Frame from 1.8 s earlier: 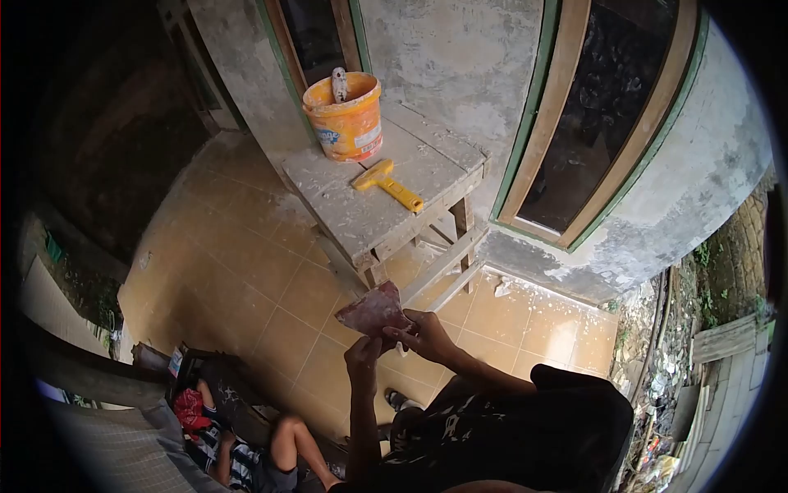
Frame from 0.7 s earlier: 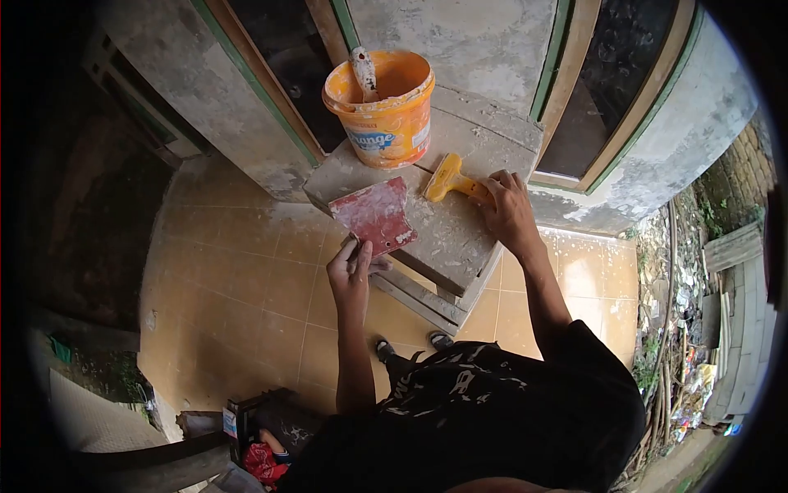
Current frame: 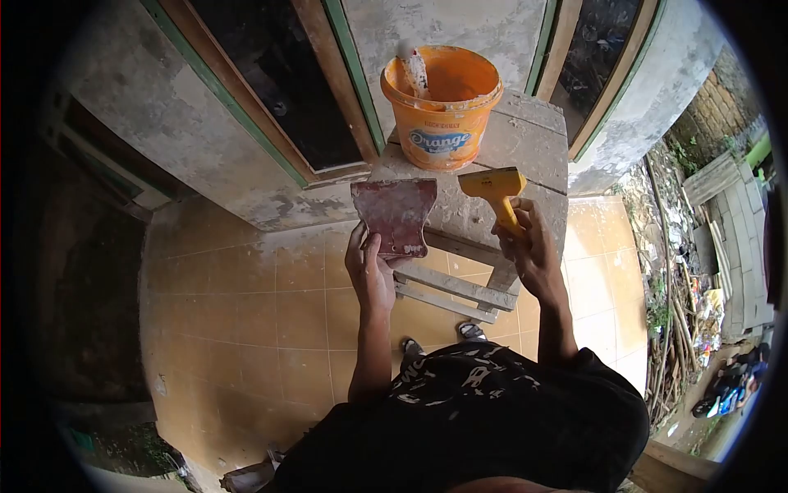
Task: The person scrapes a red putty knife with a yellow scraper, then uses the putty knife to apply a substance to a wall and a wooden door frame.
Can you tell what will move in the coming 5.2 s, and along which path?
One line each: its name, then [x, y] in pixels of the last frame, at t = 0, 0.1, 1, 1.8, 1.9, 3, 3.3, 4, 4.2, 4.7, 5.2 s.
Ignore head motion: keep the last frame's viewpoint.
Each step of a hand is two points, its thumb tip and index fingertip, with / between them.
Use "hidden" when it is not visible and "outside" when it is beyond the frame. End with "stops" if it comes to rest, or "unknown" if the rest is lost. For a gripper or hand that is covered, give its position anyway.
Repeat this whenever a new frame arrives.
red putty knife: [395, 216] [386, 216] [405, 199] [404, 199] [401, 198] [357, 194] [357, 197] [320, 186] [318, 186] [320, 190] [314, 190]
yellow scraper: [497, 197] [475, 201] [538, 225] [499, 195] [492, 196] [424, 202] [419, 201] [409, 211] [387, 209] [357, 226] [355, 225]
left hand: [377, 235]/[372, 216] [367, 234]/[360, 214] [395, 208]/[380, 188] [385, 236]/[399, 218] [380, 236]/[392, 219] [347, 229]/[351, 214] [325, 199]/[345, 204] [305, 208]/[312, 200] [301, 206]/[313, 199] [299, 207]/[314, 190] [295, 207]/[310, 190]
right hand: [504, 233]/[508, 209] [480, 237]/[479, 207] [534, 259]/[550, 230] [518, 221]/[505, 198] [511, 223]/[498, 200] [439, 223]/[425, 207] [435, 222]/[425, 207] [411, 247]/[425, 222] [393, 246]/[403, 217] [367, 255]/[366, 221] [363, 255]/[364, 221]

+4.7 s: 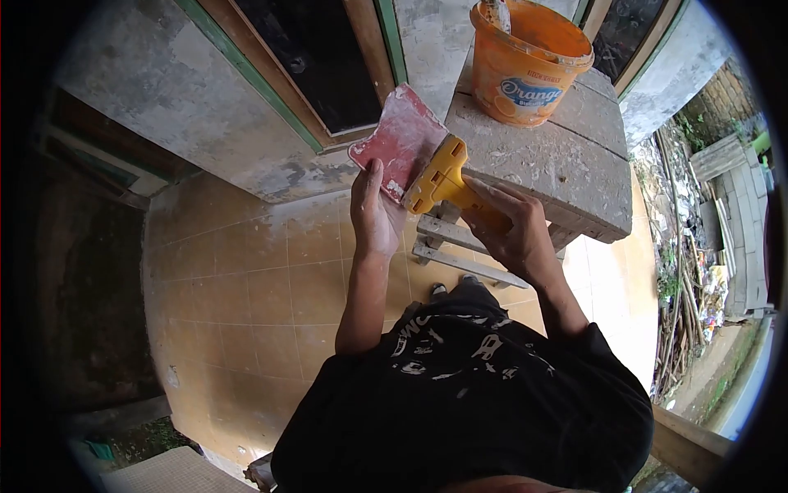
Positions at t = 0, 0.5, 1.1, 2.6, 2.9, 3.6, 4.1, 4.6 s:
red putty knife: [398, 141] [392, 140] [394, 140] [408, 140] [404, 142] [405, 143] [380, 164] [379, 161]
yellow scraper: [449, 184] [444, 183] [457, 178] [456, 181] [454, 186] [450, 187] [460, 183] [462, 193]
left hand: [373, 160]/[385, 141] [370, 161]/[382, 141] [368, 161]/[377, 140] [385, 159]/[397, 147] [382, 161]/[392, 147] [386, 167]/[392, 154] [349, 182]/[357, 166] [346, 181]/[351, 167]
right hand: [469, 218]/[469, 177] [462, 218]/[462, 178] [474, 213]/[477, 174] [478, 212]/[474, 172] [472, 220]/[468, 181] [466, 222]/[468, 183] [479, 219]/[481, 188] [477, 227]/[482, 195]

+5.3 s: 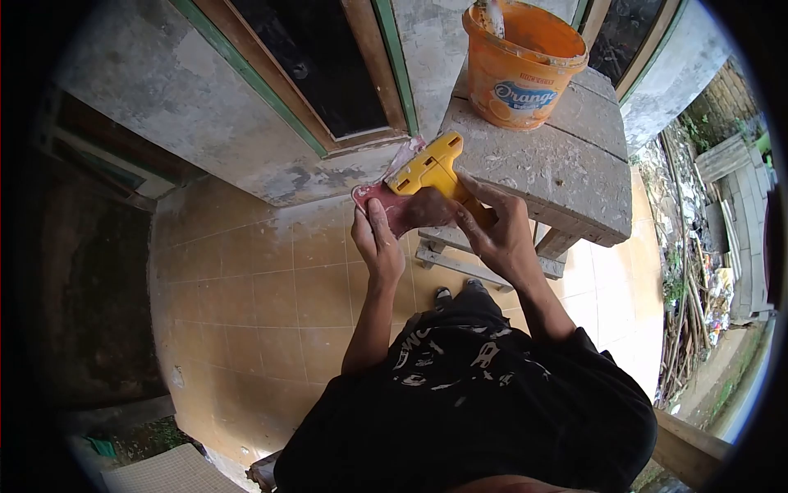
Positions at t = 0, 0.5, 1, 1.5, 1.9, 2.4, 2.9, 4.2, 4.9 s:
red putty knife: [400, 203] [402, 190] [414, 198] [376, 185] [389, 194] [400, 217] [408, 232] [373, 198] [395, 217]
yellow scraper: [438, 175] [467, 143] [450, 158] [457, 200] [451, 195] [441, 185] [438, 197] [454, 180] [459, 166]
left hand: [370, 200]/[381, 196] [368, 202]/[379, 195] [391, 206]/[390, 190] [342, 203]/[345, 186] [359, 206]/[363, 188] [369, 221]/[371, 203] [417, 231]/[397, 206] [369, 217]/[361, 206] [375, 234]/[375, 219]
right hand: [457, 210]/[461, 177] [474, 184]/[482, 156] [458, 194]/[457, 171] [474, 234]/[476, 208] [465, 227]/[465, 207] [459, 220]/[462, 196] [456, 237]/[460, 202] [465, 216]/[468, 193] [469, 194]/[459, 188]

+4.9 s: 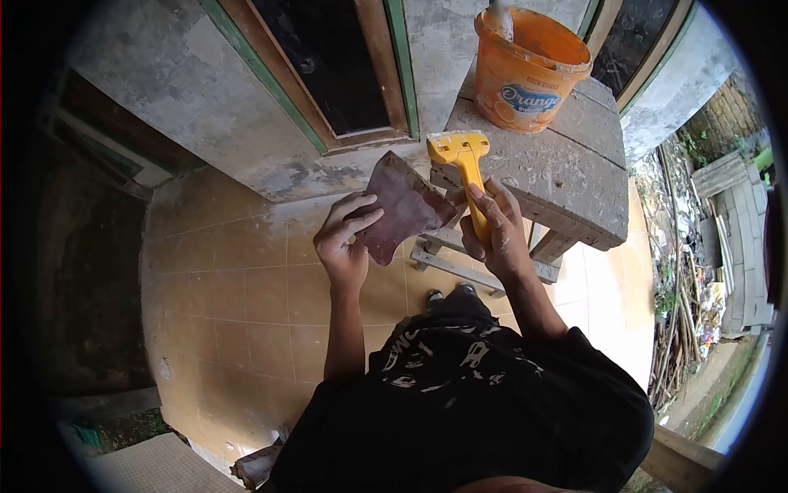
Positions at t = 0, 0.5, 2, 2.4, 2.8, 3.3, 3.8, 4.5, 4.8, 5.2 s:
red putty knife: [400, 207] [398, 202] [386, 189] [393, 198] [407, 205] [407, 205] [405, 213] [450, 170] [429, 171] [455, 206]
yellow scraper: [465, 160] [478, 164] [442, 187] [440, 180] [447, 171] [456, 176] [475, 184] [499, 213] [494, 209] [496, 180]
left hand: [378, 225]/[379, 209] [350, 222]/[341, 182] [381, 215]/[380, 193] [387, 216]/[390, 199] [394, 223]/[397, 207] [390, 227]/[390, 214] [389, 231]/[390, 212] [423, 193]/[422, 181] [410, 205]/[398, 177] [433, 240]/[421, 212]
right hand: [475, 187]/[464, 183] [461, 210]/[470, 189] [460, 203]/[451, 221] [459, 198]/[450, 216] [465, 189]/[461, 215] [477, 190]/[462, 208] [490, 205]/[476, 219] [507, 240]/[498, 249] [490, 242]/[498, 220] [463, 232]/[457, 249]

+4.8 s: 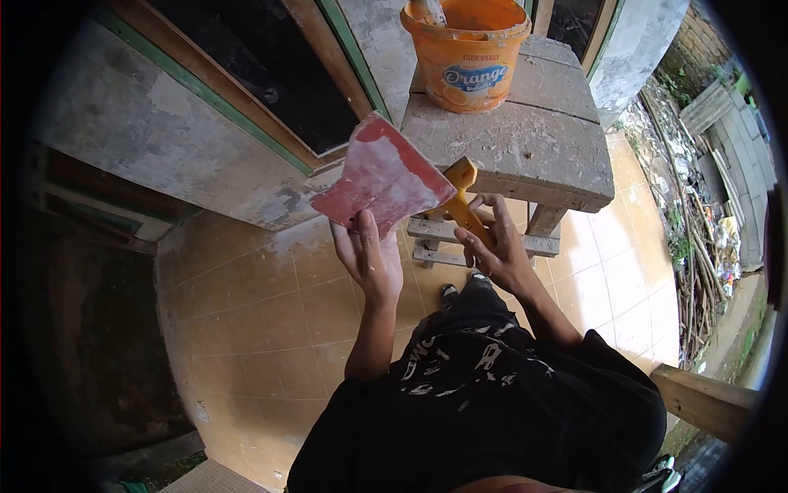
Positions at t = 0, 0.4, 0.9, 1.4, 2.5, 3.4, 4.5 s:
red putty knife: [380, 176] [416, 203] [387, 253] [447, 198] [441, 195] [426, 198] [440, 168]
yellow scraper: [459, 197] [453, 168] [408, 196] [348, 218] [338, 220] [361, 224] [370, 227]
left hand: [368, 214]/[353, 189] [400, 242]/[385, 216] [393, 243]/[425, 217] [347, 222]/[367, 222] [343, 230]/[344, 245] [365, 237]/[368, 243] [374, 241]/[372, 245]
right hand: [460, 231]/[467, 207] [429, 227]/[430, 245] [411, 268]/[399, 260] [478, 191]/[468, 184] [457, 188]/[455, 177] [440, 190]/[444, 189] [457, 166]/[458, 157]

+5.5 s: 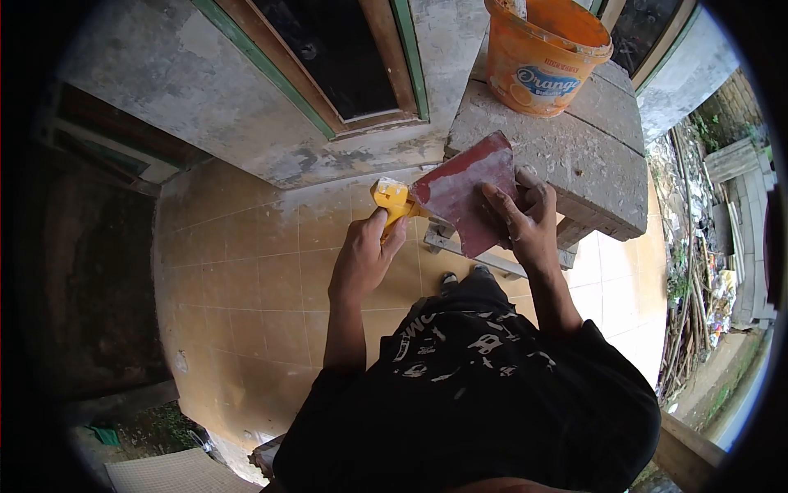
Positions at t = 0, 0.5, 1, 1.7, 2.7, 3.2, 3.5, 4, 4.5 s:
red putty knife: [469, 192] [463, 192] [459, 178] [490, 205] [491, 205] [488, 207] [483, 206] [479, 211] [473, 209]
yellow scraper: [395, 205] [395, 210] [418, 215] [400, 216] [422, 237] [422, 234] [420, 233] [410, 233] [415, 237]
left hand: [405, 221]/[393, 224] [407, 226]/[393, 231] [426, 229]/[414, 227] [406, 228]/[403, 238] [422, 250]/[414, 263] [425, 248]/[408, 254] [424, 247]/[407, 252] [412, 248]/[392, 256] [417, 253]/[400, 260]
right hand: [489, 187]/[486, 183] [479, 189]/[479, 185] [478, 179]/[477, 171] [503, 206]/[505, 196] [506, 205]/[507, 197] [503, 212]/[506, 203] [497, 211]/[504, 201] [498, 219]/[505, 211] [489, 222]/[497, 211]

